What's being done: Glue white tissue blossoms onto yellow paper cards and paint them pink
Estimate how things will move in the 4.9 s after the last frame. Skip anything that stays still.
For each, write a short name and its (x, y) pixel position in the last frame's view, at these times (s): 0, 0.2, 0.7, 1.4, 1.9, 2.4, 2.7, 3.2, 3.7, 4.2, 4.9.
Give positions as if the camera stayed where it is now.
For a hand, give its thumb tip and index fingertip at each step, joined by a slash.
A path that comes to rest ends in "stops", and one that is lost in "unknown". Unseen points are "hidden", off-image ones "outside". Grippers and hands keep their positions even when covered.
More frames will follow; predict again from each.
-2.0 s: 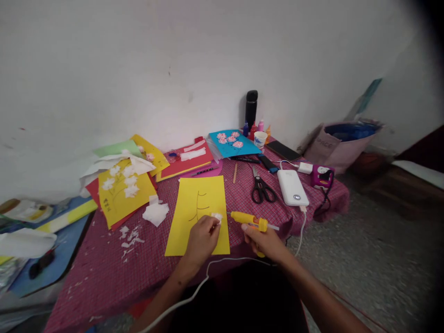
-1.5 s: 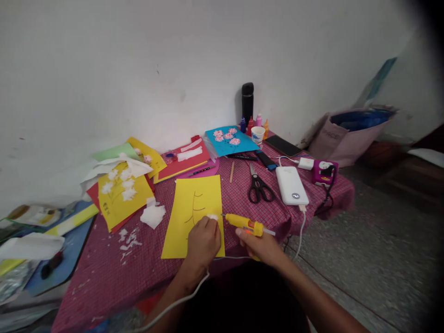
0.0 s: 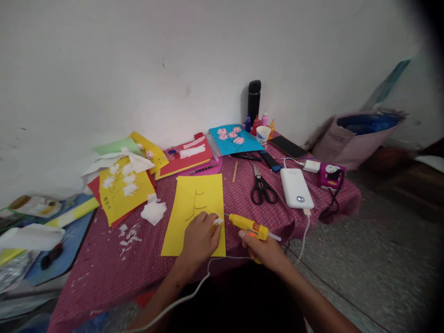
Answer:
yellow hot glue gun: (249, 226) (249, 225) (250, 226) (249, 226) (250, 225) (250, 225) (249, 226) (249, 225) (255, 231) (264, 226) (256, 226)
yellow card with a drawn branch and one blossom: (196, 214) (196, 214) (196, 214) (196, 214) (196, 214) (196, 214) (196, 214) (198, 216) (199, 215) (195, 228) (190, 222)
small white tissue blossom piece: (218, 221) (220, 221) (219, 219) (217, 217) (216, 220) (214, 218) (214, 218) (208, 221) (209, 222) (194, 252) (170, 252)
left hand: (218, 224)/(218, 220) (221, 224)/(221, 221) (218, 220)/(218, 225) (216, 220)/(219, 215) (216, 223)/(218, 217) (218, 235)/(222, 220) (218, 236)/(220, 220) (195, 262)/(198, 249) (221, 255)/(222, 252) (186, 293)/(189, 295) (149, 273)/(149, 267)
right hand: (239, 232)/(246, 247) (239, 232)/(246, 247) (239, 233)/(247, 247) (239, 232)/(247, 248) (239, 233)/(246, 248) (239, 232)/(246, 247) (238, 232)/(245, 246) (241, 231)/(243, 244) (245, 236)/(247, 247) (253, 229)/(252, 238) (246, 231)/(248, 239)

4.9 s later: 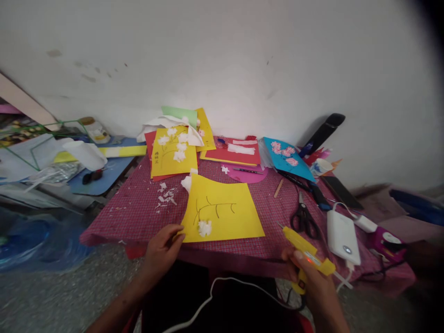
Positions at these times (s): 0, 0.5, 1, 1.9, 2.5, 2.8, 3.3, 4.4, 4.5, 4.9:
yellow hot glue gun: (307, 251) (311, 247) (327, 250) (320, 250) (305, 240) (299, 240) (272, 217) (248, 202) stops
yellow card with a drawn branch and one blossom: (221, 210) (228, 202) (231, 195) (244, 205) (254, 213) (252, 213) (245, 219) stops
small white tissue blossom piece: (205, 228) (206, 217) (211, 206) (225, 198) (234, 193) (232, 193) (227, 195) hidden hidden hidden
left hand: (183, 236)/(183, 230) (188, 215)/(190, 211) (193, 201)/(194, 196) unknown
right hand: (295, 250)/(287, 257) (298, 247)/(290, 252) (315, 252)/(303, 254) (310, 253)/(295, 258) (294, 241)/(285, 249) (290, 243)/(280, 251) (265, 222)/(261, 232) (245, 204)/(242, 217) stops

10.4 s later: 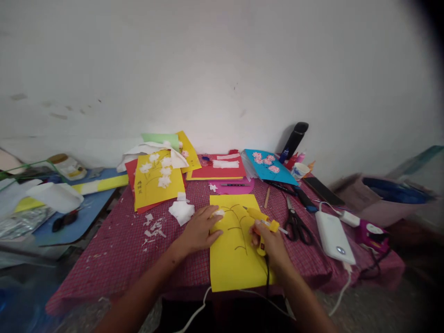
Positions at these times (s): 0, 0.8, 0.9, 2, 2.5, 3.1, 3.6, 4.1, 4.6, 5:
small white tissue blossom piece: (213, 188) (213, 188) (213, 188) (216, 210) hidden hidden hidden (223, 215) stops
left hand: (218, 228)/(221, 216) (210, 186)/(213, 188) (209, 186)/(212, 187) (218, 210)/(217, 209) (225, 214)/(226, 217) (226, 216)/(227, 214) (226, 215)/(228, 214) (221, 206)/(226, 204) (220, 225)/(224, 219) (218, 225)/(220, 225)

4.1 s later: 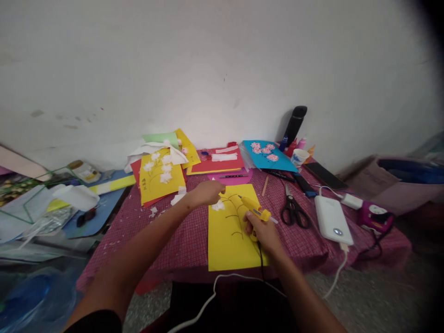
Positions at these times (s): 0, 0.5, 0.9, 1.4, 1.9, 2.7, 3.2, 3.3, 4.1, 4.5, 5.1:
left hand: (217, 196)/(223, 194) (217, 213)/(221, 208) (215, 214)/(217, 214) (220, 210)/(221, 206) (221, 210)/(218, 211) (221, 210)/(221, 210) (223, 209)/(220, 211) (222, 209)/(219, 211) (210, 215)/(216, 208) (211, 216)/(217, 210) (212, 218)/(218, 213)

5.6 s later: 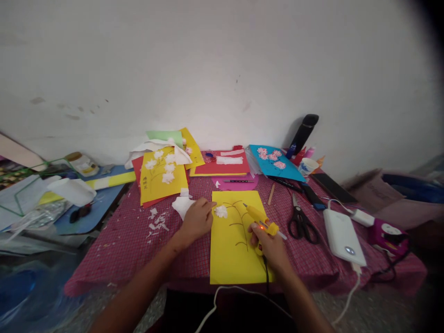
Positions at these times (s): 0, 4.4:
yellow hot glue gun: (262, 220) (243, 200)
right hand: (254, 224)/(251, 234) (237, 204)/(241, 214)

